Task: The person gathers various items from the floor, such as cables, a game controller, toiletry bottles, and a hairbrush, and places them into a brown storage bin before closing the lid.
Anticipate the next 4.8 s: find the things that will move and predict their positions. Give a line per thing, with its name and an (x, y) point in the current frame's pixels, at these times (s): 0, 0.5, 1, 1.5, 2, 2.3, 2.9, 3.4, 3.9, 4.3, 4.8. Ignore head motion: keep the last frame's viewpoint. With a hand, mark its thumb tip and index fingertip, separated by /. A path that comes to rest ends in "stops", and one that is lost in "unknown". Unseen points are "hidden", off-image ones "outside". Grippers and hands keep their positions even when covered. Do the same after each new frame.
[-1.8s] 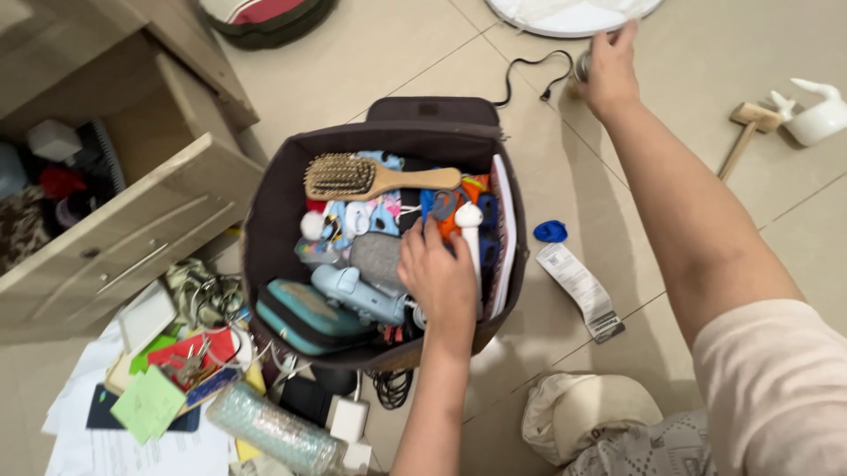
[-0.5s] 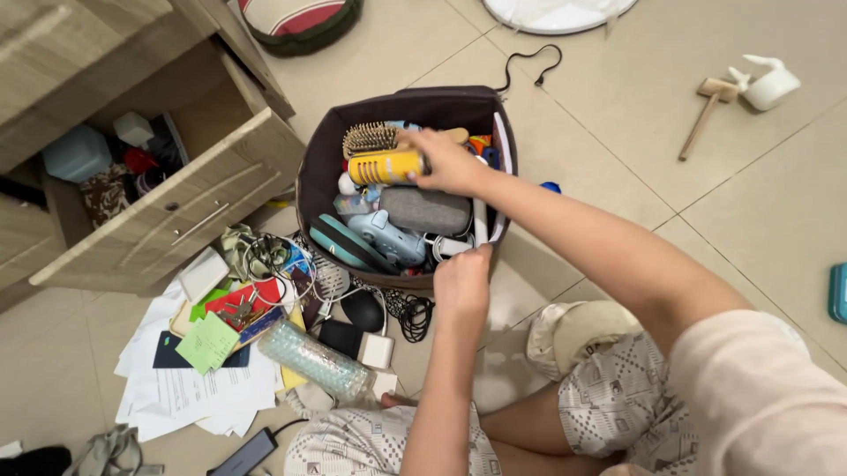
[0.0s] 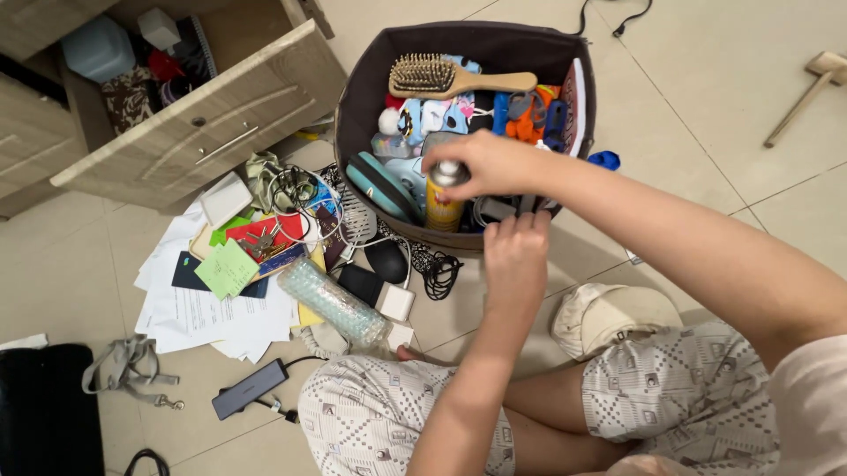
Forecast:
yellow spray can: (445, 198) (423, 202) (434, 202) (462, 135) (465, 105) (477, 107) (476, 175) (424, 111) stops
left hand: (534, 236)/(540, 227) (531, 237)/(521, 206) (488, 229)/(425, 240) (460, 211)/(398, 232) (442, 213)/(446, 195) (451, 222)/(437, 173) (448, 192)/(438, 170) (453, 201)/(435, 178) (502, 199)/(501, 174) (687, 233)/(704, 214) (691, 205)/(697, 181)
right hand: (440, 197)/(425, 167) (441, 224)/(411, 178) (447, 209)/(425, 182) (478, 129)/(461, 101) (475, 120)/(463, 80) (493, 123)/(482, 87) (486, 183)/(471, 155) (460, 118)/(457, 81) (521, 106)/(503, 77) (739, 116)/(732, 96) (780, 137)/(840, 84)

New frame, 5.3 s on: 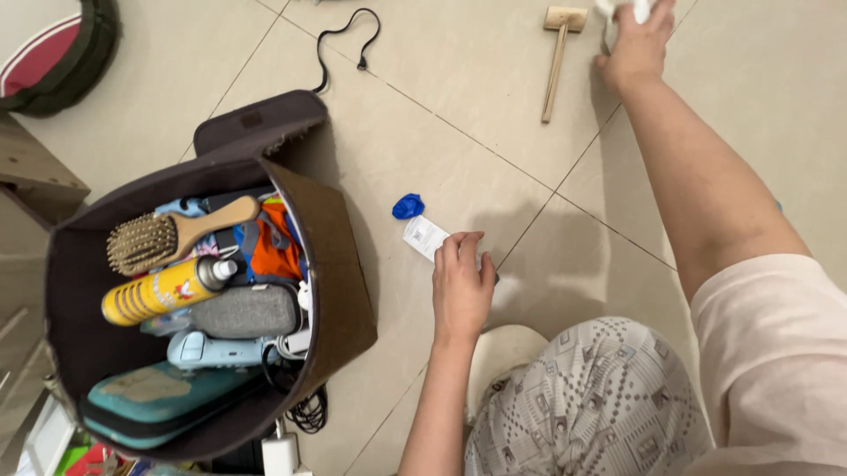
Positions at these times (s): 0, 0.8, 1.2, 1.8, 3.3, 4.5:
white tooth-shaped holder: (622, 13) (346, 124) (232, 279) (257, 238) (251, 260) (251, 260)
coin battery pack: (427, 239) (427, 239) (427, 239) (427, 239) (428, 246) (436, 223)
left hand: (486, 257)/(480, 235) (389, 296)/(378, 273) (279, 374)/(264, 355) (280, 389)/(269, 369) (483, 267)/(471, 244) (447, 257)/(430, 232)
right hand: (597, 68)/(615, 16) (372, 141)/(357, 88) (283, 272)/(235, 228) (309, 244)/(251, 185) (610, 187)/(626, 142) (458, 221)/(435, 232)

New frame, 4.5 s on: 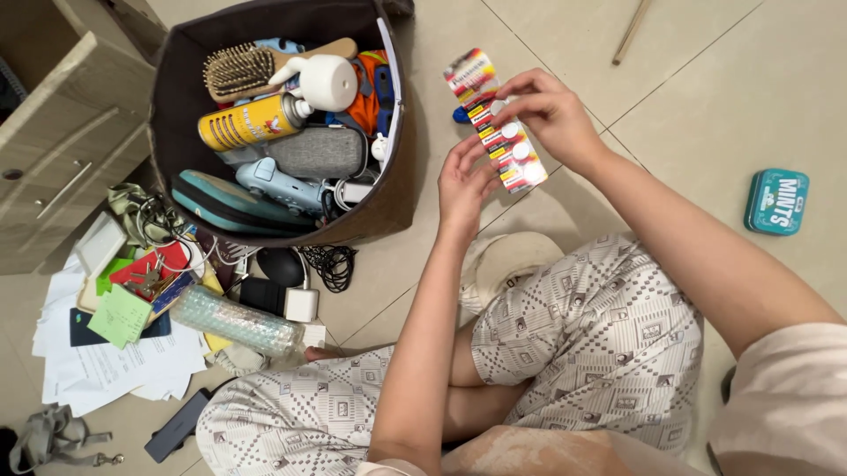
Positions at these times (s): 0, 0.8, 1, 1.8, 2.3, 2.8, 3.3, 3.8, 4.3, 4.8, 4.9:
coin battery pack: (496, 122) (442, 142) (383, 142) (261, 163) (272, 166) (283, 169) stops
small wooden mallet: (633, 29) (633, 29) (633, 29) (633, 29) (633, 29) (633, 29) (635, 31) (649, 16) (602, 68) (246, 87) (211, 149)
cream baseball cap: (507, 268) (507, 268) (507, 268) (507, 268) (507, 268) (507, 268) (507, 268) (532, 264) (515, 235) (417, 307) (408, 327)
left hand: (494, 161)/(482, 136) (432, 194)/(415, 157) (372, 198)/(352, 164) (234, 245)/(214, 224) (241, 233)/(222, 213) (386, 232)/(391, 208) (478, 149)/(486, 123) (535, 270)/(514, 234) (519, 259)/(494, 248) (409, 295)/(415, 279) (396, 310)/(403, 293)
right hand: (521, 122)/(498, 122) (448, 194)/(422, 102) (387, 215)/(335, 117) (292, 164)/(267, 143) (287, 179)/(267, 166) (545, 30)/(530, 9) (588, 91)/(603, 68) (609, 92)/(626, 60) (584, 104)/(597, 98) (388, 132)/(376, 109) (356, 150)/(341, 128)

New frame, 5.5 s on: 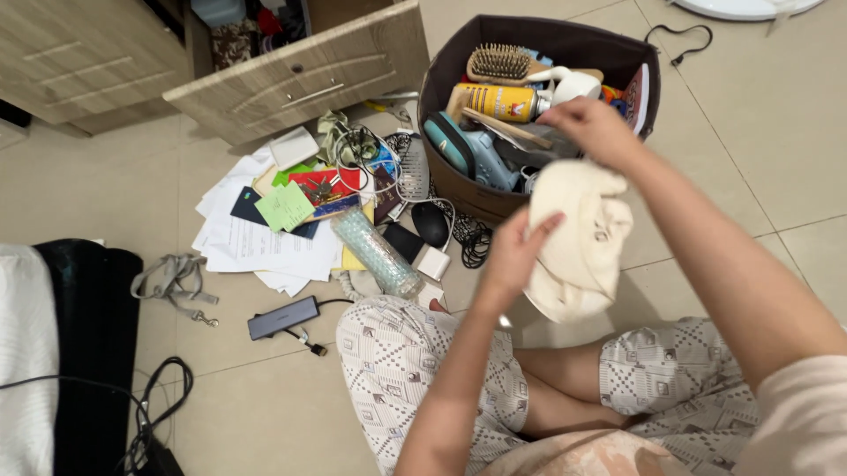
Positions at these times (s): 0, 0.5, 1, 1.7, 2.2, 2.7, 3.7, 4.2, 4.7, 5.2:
cream baseball cap: (577, 239) (563, 121) (539, 144) (540, 142) (555, 137) (556, 142) (543, 144) stops
short black cable: (680, 38) (680, 38) (680, 38) (680, 38) (680, 38) (680, 38) (680, 38) (680, 38) (689, 17) (754, 105)
left hand: (556, 213)/(556, 207) (537, 107)/(530, 90) (536, 158)/(523, 148) (550, 164)/(531, 155) (554, 152)/(526, 131) (552, 160)/(523, 140) (533, 161)/(521, 141) (532, 150)/(518, 132) (536, 138)/(516, 123) (541, 155)/(525, 140)
right hand: (548, 124)/(542, 121) (585, 113)/(604, 85) (566, 166)/(548, 136) (563, 163)/(558, 149) (626, 125)/(633, 92) (645, 88)/(681, 62) (622, 62)/(665, 9) (645, 113)/(652, 89) (665, 88)/(663, 80) (716, 110)/(714, 102)

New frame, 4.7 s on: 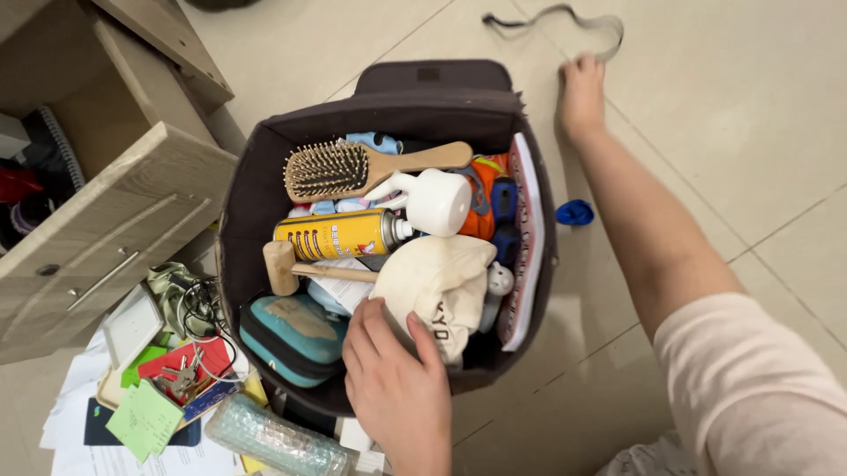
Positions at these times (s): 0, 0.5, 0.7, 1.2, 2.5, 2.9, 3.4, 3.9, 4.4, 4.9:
cream baseball cap: (433, 291) (433, 291) (433, 291) (433, 291) (433, 291) (433, 291) (437, 312) (401, 383) (441, 306) (425, 339)
short black cable: (562, 20) (681, 282) outside outside (415, 457) (462, 336) (457, 348) (405, 297) (415, 306) (428, 319)
left hand: (410, 315)/(374, 300) (429, 331)/(398, 317) (567, 419)/(544, 374) outside (277, 437)/(320, 413) (440, 267)/(448, 282) (422, 269)/(435, 255) (471, 298)/(474, 284) (445, 343)/(439, 319) (406, 320)/(408, 313)
right hand: (568, 83)/(562, 74) (654, 184)/(647, 169) (717, 329)/(696, 291) outside (455, 418)/(426, 367) (470, 347)/(467, 317) (490, 356)/(468, 350) (476, 384)/(436, 360) (489, 331)/(459, 322) (459, 357)/(445, 348)

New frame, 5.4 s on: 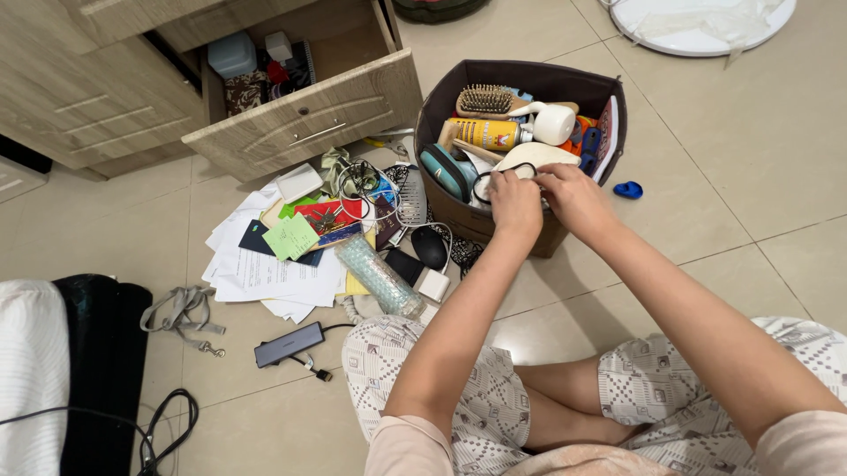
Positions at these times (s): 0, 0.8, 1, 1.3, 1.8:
short black cable: (504, 175) (524, 173) stops
brown fabric storage bin with lid: (519, 153) (519, 153) (524, 151) (525, 147) (529, 129)
left hand: (526, 193)/(521, 189) (510, 178)/(493, 153) (511, 176)/(497, 158) (513, 171)/(498, 154) (500, 171)/(486, 145)
right hand: (548, 196)/(536, 181) (631, 90)/(644, 84) (637, 69)/(615, 94) (614, 83)/(646, 64) (625, 82)/(624, 51)

